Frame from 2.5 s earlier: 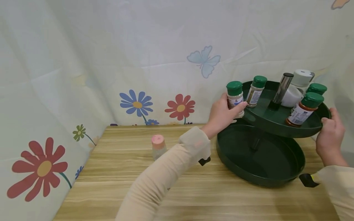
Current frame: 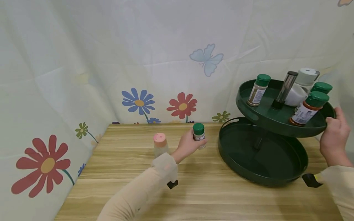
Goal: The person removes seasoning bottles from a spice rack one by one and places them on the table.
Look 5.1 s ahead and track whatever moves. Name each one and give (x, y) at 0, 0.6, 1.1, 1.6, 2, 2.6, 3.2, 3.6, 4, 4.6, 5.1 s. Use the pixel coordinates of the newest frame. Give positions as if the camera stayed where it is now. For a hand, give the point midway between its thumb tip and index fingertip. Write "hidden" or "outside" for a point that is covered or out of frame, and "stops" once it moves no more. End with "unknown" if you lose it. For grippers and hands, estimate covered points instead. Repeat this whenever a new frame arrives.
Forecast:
small green-capped bottle of white seasoning: (199, 135) (192, 141) (189, 144) (185, 147) (182, 148) (179, 148) stops
left hand: (206, 135) (199, 140) (195, 143) (191, 146) (188, 146) (184, 147) (184, 147) (184, 149) (182, 150) (181, 154) (180, 155)

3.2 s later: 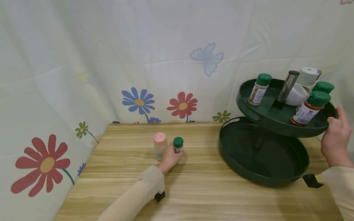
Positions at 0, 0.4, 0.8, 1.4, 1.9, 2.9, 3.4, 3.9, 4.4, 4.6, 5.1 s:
left hand: (184, 147) (184, 149) (182, 150) (181, 154) (180, 155) (174, 155) (170, 154) (171, 152) (172, 153) (172, 153) (175, 153)
right hand: (333, 112) (334, 112) (333, 111) (332, 111) (336, 112) (327, 115) (346, 112) (311, 109) (277, 118) (277, 120) (290, 121)

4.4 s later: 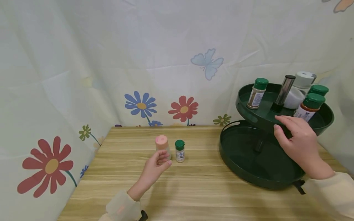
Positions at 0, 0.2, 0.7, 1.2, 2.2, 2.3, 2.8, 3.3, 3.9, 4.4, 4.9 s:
left hand: (173, 155) (174, 155) (176, 154) (177, 155) (176, 156) (175, 157) (175, 157) (175, 157) (181, 155) (188, 152) (192, 151)
right hand: (275, 120) (276, 122) (288, 123) (302, 126) (316, 124) (318, 125) (320, 121) (332, 115) stops

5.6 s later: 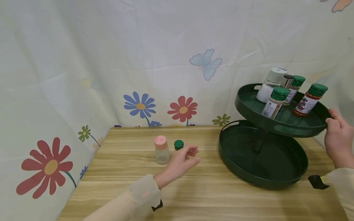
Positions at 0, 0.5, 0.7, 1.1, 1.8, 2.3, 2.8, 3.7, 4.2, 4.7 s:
left hand: (202, 151) (208, 146) (210, 144) (215, 140) (223, 133) (230, 128) (237, 120) (247, 109) (250, 105) (257, 103)

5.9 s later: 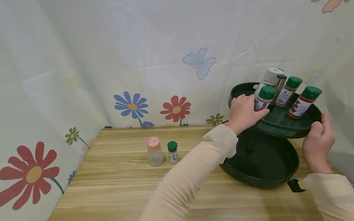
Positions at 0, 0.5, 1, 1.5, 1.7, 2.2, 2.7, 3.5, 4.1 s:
green-capped bottle of light brown seasoning: (264, 101) (264, 101) (264, 100) (262, 98) (261, 97) (259, 94) (254, 90) (247, 94) (233, 101)
left hand: (263, 107) (264, 108) (263, 108) (262, 105) (262, 103) (261, 97) (257, 93) (251, 96) (239, 102)

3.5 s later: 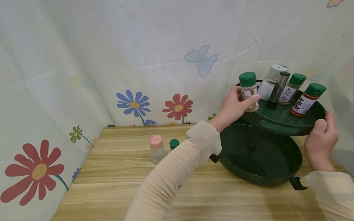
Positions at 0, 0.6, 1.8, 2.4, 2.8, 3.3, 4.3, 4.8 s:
green-capped bottle of light brown seasoning: (249, 92) (235, 99) (214, 128) (206, 138) (202, 142) (196, 145) (191, 148) (191, 148)
left hand: (253, 94) (241, 100) (221, 127) (213, 139) (210, 143) (203, 146) (197, 148) (196, 146)

